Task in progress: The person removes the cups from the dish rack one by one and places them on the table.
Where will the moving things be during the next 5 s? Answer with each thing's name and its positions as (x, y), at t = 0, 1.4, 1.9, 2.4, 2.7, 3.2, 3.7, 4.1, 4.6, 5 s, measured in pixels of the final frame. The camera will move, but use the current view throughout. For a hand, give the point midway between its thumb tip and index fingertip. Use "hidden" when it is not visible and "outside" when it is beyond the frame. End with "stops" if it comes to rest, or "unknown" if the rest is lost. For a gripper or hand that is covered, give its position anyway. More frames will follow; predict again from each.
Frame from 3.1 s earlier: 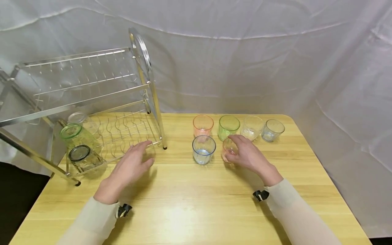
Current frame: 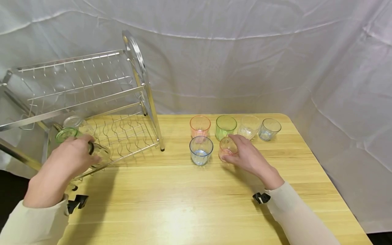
smoky gray cup: (98, 153) (179, 170) (191, 172) (192, 173) (193, 173) (203, 168) (224, 165) (244, 166) (254, 152) (252, 151)
left hand: (97, 148) (179, 170) (189, 173) (191, 174) (191, 174) (161, 159) (138, 151) (141, 156) (142, 158) unknown
right hand: (227, 145) (208, 163) (199, 172) (199, 172) (199, 172) (209, 166) (223, 163) (242, 160) (252, 147) (250, 146)

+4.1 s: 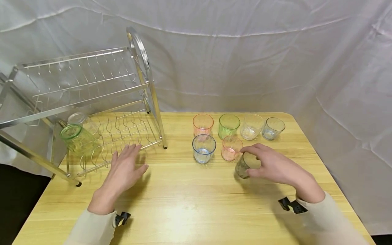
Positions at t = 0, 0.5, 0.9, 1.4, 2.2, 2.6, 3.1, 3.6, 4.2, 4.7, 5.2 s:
smoky gray cup: (247, 165) (257, 152) stops
translucent green cup: (80, 141) (80, 141) (80, 141) (80, 141) (80, 141) (80, 141) (80, 141) (85, 145) stops
right hand: (245, 159) (256, 146) (253, 145) stops

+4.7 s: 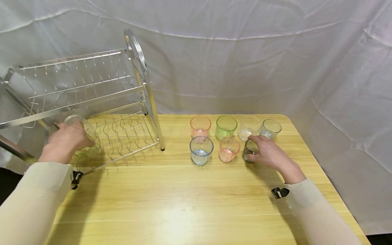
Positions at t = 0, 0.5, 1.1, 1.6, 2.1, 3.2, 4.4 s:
translucent green cup: (83, 148) (84, 147) (92, 141) (102, 140) (120, 145) (171, 169) (189, 178)
left hand: (88, 136) (88, 140) (94, 136) (103, 134) (121, 138) (170, 166) (187, 178)

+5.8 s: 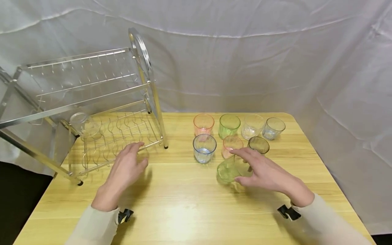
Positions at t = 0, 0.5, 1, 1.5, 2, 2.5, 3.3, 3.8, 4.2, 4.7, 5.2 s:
translucent green cup: (232, 170) (267, 169) (284, 152) (280, 149) stops
right hand: (234, 165) (265, 163) (284, 147) (281, 141) stops

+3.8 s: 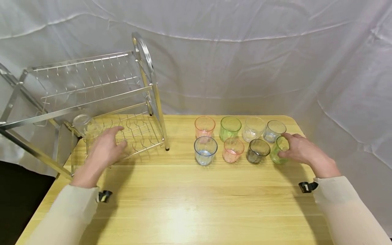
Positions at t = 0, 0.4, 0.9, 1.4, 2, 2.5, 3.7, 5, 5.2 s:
clear colorless cup: (88, 127) (90, 127) (92, 127) (95, 127) (97, 128) (104, 128) (128, 141) (189, 178) (190, 178)
left hand: (126, 133) (99, 117) (96, 118) (93, 123) (92, 123) (100, 125) (132, 140) (188, 174) (190, 175)
right hand: (282, 143) (282, 143) (281, 144) (281, 144) (282, 144) (281, 143) (265, 138) (199, 180) (199, 179)

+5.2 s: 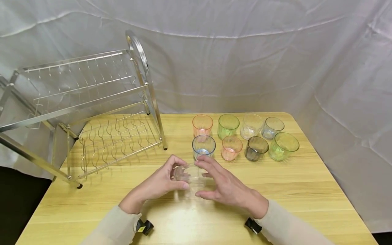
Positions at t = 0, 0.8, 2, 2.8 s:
clear colorless cup: (189, 178) (200, 175) (205, 177) (205, 177)
left hand: (188, 175) (182, 169) (150, 153) unknown

